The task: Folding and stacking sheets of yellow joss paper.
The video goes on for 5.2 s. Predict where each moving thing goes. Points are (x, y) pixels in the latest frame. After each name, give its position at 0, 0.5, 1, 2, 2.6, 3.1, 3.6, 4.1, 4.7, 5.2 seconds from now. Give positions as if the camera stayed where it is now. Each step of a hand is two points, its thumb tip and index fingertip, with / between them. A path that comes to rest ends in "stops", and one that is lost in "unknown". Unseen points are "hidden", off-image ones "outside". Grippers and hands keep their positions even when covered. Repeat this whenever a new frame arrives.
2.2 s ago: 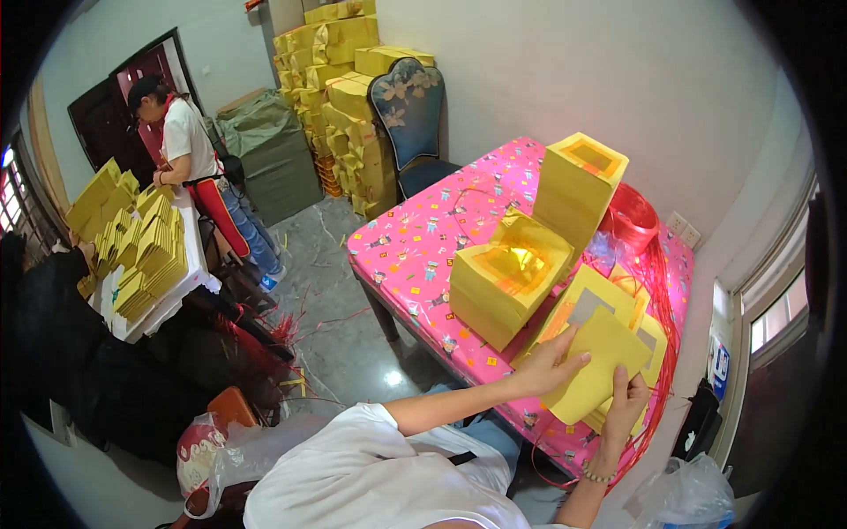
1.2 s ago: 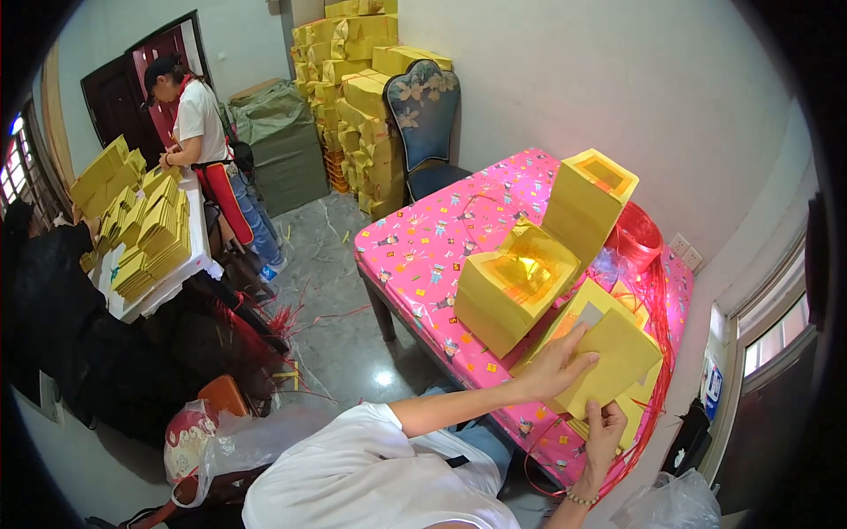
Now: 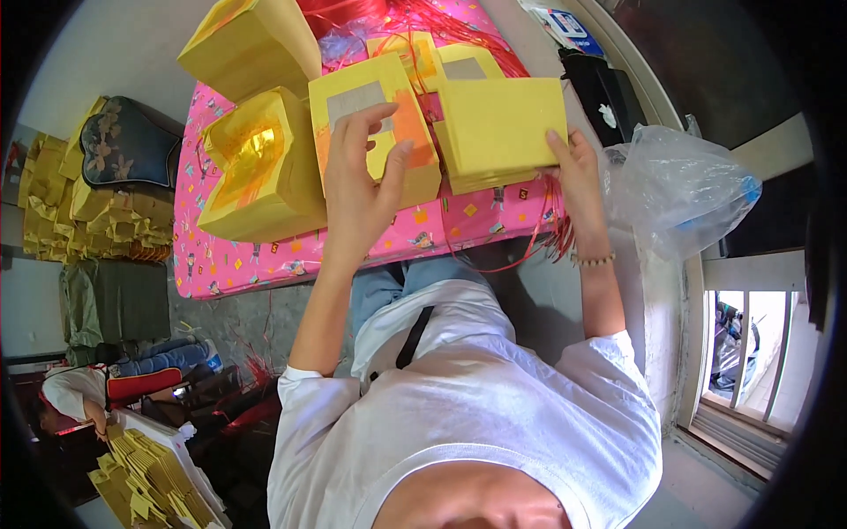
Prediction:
yellow joss paper sheets: (503, 126) (481, 138) (486, 143) (459, 145) stops
yellow joss paper sheets: (371, 116) (371, 116) (371, 116) (371, 116) (371, 116) (367, 122) (367, 121) (360, 113) (372, 100) (385, 96)
left hand: (410, 147)/(395, 114) (447, 211)/(450, 187) (470, 209)/(484, 170) (467, 215)/(472, 177) (385, 176)/(375, 163) (379, 170)/(376, 163) unknown
right hand: (545, 132)/(542, 127) (517, 135)/(519, 135) (518, 143)/(521, 142) (488, 134)/(490, 119) (438, 161)/(439, 147) (433, 148)/(436, 143) (432, 147)/(436, 146) (415, 119)/(421, 113) (386, 118)/(408, 53) (386, 161)/(375, 97)

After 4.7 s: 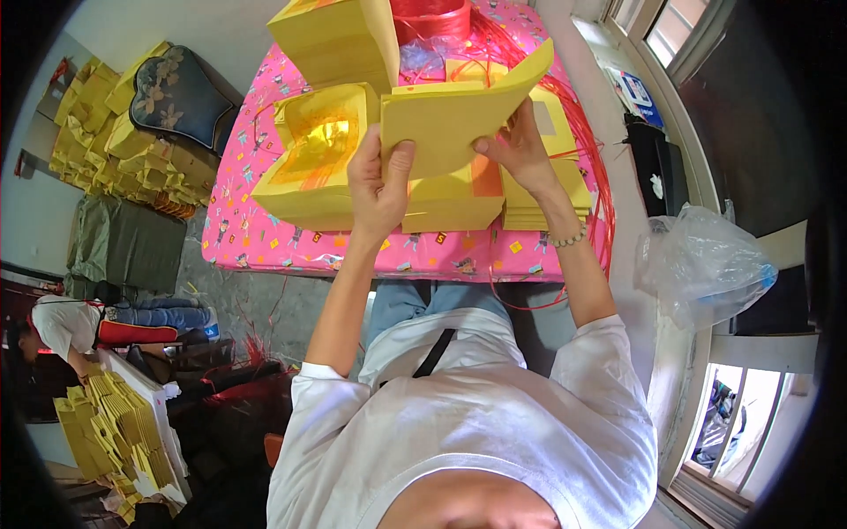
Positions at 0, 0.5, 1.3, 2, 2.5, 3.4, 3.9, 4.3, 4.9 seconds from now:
yellow joss paper sheets: (457, 122) (468, 121) (461, 117) (463, 119) (464, 126) (468, 153) (460, 148) (473, 180) (485, 192)
left hand: (407, 142)/(409, 128) (433, 132)/(433, 104) (437, 127)/(435, 110) (443, 109)/(449, 102) (445, 110)/(450, 112) (440, 146)/(434, 111) (438, 137)/(443, 131) (448, 165)/(446, 143) (465, 181)/(469, 165)
right hand: (470, 144)/(498, 87) (462, 184)/(462, 120) (470, 154)/(474, 114) (472, 123)/(472, 105) (475, 119)/(469, 115) (485, 143)/(473, 138) (481, 127)/(467, 136) (508, 132)/(493, 131) (510, 213)/(498, 210)

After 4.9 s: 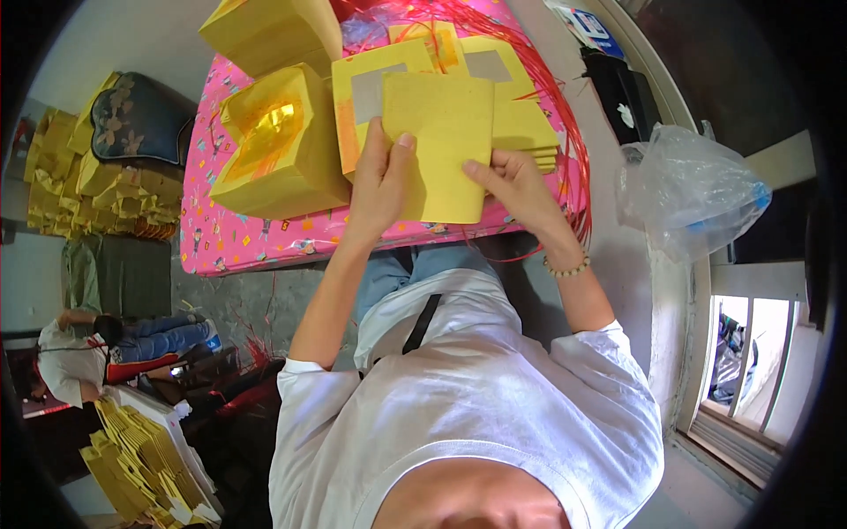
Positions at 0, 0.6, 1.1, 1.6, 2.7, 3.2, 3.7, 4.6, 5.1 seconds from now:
yellow joss paper sheets: (438, 145) (496, 158) (538, 109) (513, 121) (503, 128) (490, 126) stops
yellow joss paper sheets: (371, 99) (371, 99) (371, 99) (371, 99) (371, 99) (371, 99) (388, 102) stops
left hand: (413, 137)/(416, 121) (448, 146)/(437, 133) (495, 93)/(486, 74) (497, 152)/(505, 135) (501, 180)/(507, 149) (416, 160)/(409, 135) (411, 151)/(408, 143) (411, 150)/(406, 142) (414, 146)/(404, 126)
right hand: (468, 162)/(457, 162) (496, 196)/(486, 190) (562, 124)/(557, 115) (527, 137)/(538, 133) (547, 140)/(550, 131) (471, 148)/(471, 128) (456, 140)/(456, 133) (454, 137)/(457, 131) (444, 115)/(449, 110)

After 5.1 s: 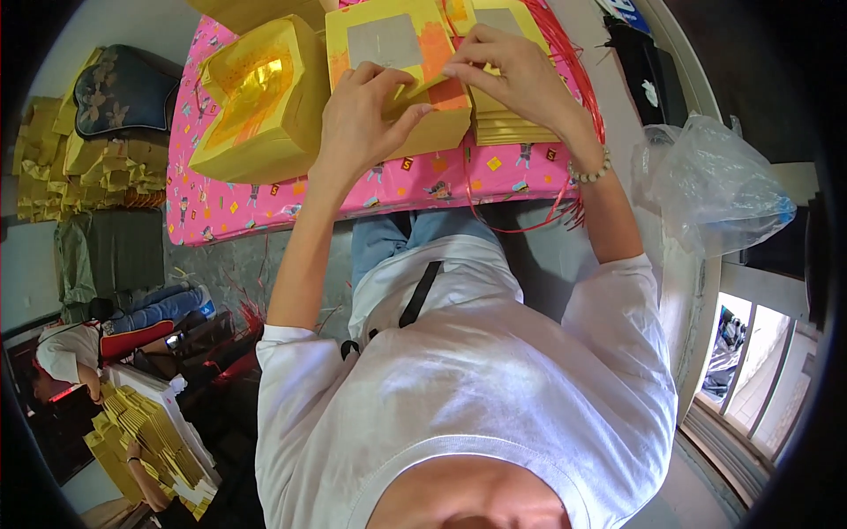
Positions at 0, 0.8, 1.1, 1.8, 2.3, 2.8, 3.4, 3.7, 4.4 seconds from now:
yellow joss paper sheets: (392, 53) (409, 37) (411, 40) (426, 43) (423, 37) (431, 49) (433, 58) (444, 75) (441, 98)
left hand: (418, 105)/(407, 83) (383, 63)/(380, 41) (390, 58)/(361, 24) (394, 54)/(387, 22) (392, 45)/(385, 13) (412, 33)/(412, 23) (416, 39)/(416, 27) (416, 60)/(413, 38) (417, 75)/(418, 49)
right hand: (455, 73)/(459, 67) (404, 91)/(415, 16) (411, 91)/(416, 40) (427, 65)/(429, 36) (432, 40)/(433, 17) (444, 25)/(437, 24) (449, 32)/(441, 25) (472, 41)/(455, 33) (484, 81)/(470, 91)

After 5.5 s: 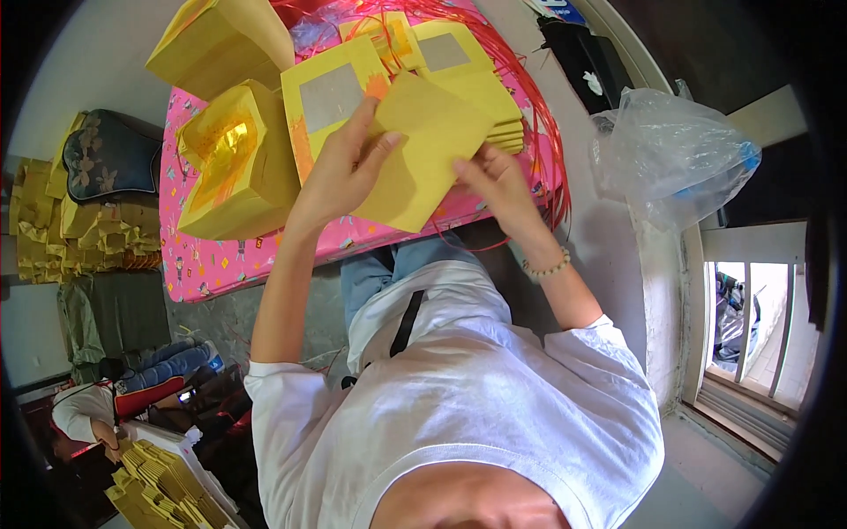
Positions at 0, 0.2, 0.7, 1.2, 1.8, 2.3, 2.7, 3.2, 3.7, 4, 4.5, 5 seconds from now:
yellow joss paper sheets: (417, 151) (423, 155) (467, 78) (467, 108) (463, 119) (465, 116) (437, 110) stops
yellow joss paper sheets: (336, 106) (336, 106) (336, 106) (336, 106) (336, 106) (336, 106) (336, 106) (336, 106) (336, 107) (335, 107) (336, 107) (321, 90)
left hand: (393, 133)/(386, 110) (411, 138)/(405, 111) (431, 66)/(421, 41) (433, 96)/(433, 83) (440, 107)/(437, 94) (451, 83)/(458, 67) (404, 125)/(400, 100) (366, 165)/(356, 140) (363, 155)/(358, 148) (363, 155)/(358, 149) (363, 155)/(357, 148) (327, 128)/(330, 109)
right hand: (452, 165)/(443, 157) (466, 162)/(457, 145) (510, 77)/(510, 76) (494, 109)/(501, 109) (498, 118)/(517, 96) (495, 116)/(500, 98) (487, 86)/(492, 66) (411, 146)/(409, 123) unknown

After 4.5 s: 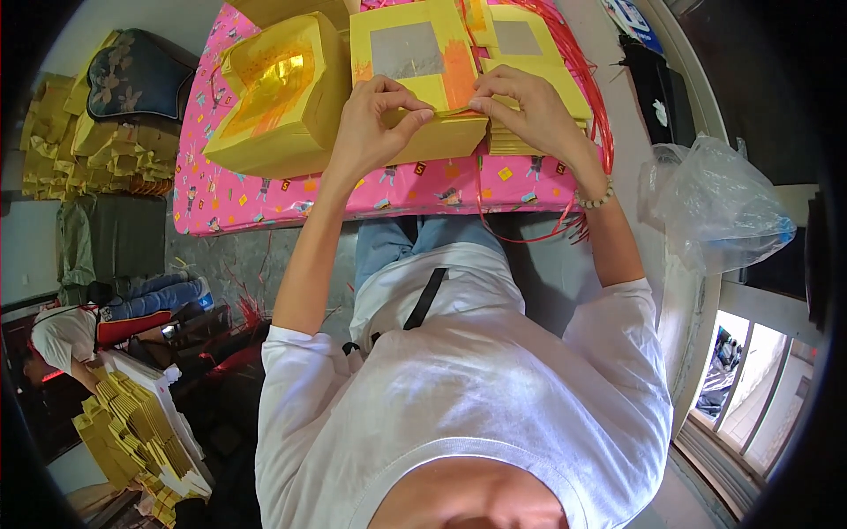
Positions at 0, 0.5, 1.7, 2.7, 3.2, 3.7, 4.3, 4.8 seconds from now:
yellow joss paper sheets: (414, 61) (406, 39) (438, 44) (453, 39) (456, 49) (465, 67) (470, 85) (484, 86)
left hand: (428, 118)/(422, 109) (398, 80)/(408, 61) (415, 51)/(407, 24) (432, 28)/(429, 23) (438, 33)/(437, 33) (441, 49)/(441, 35) (444, 68)/(447, 56) (461, 67)/(462, 55)
right hand: (477, 104)/(483, 98) (461, 66)/(480, 26) (442, 69)/(451, 25) (469, 23)/(459, 22) (475, 26)/(465, 25) (497, 23)/(476, 28) (491, 80)/(483, 75) (498, 121)/(488, 111)

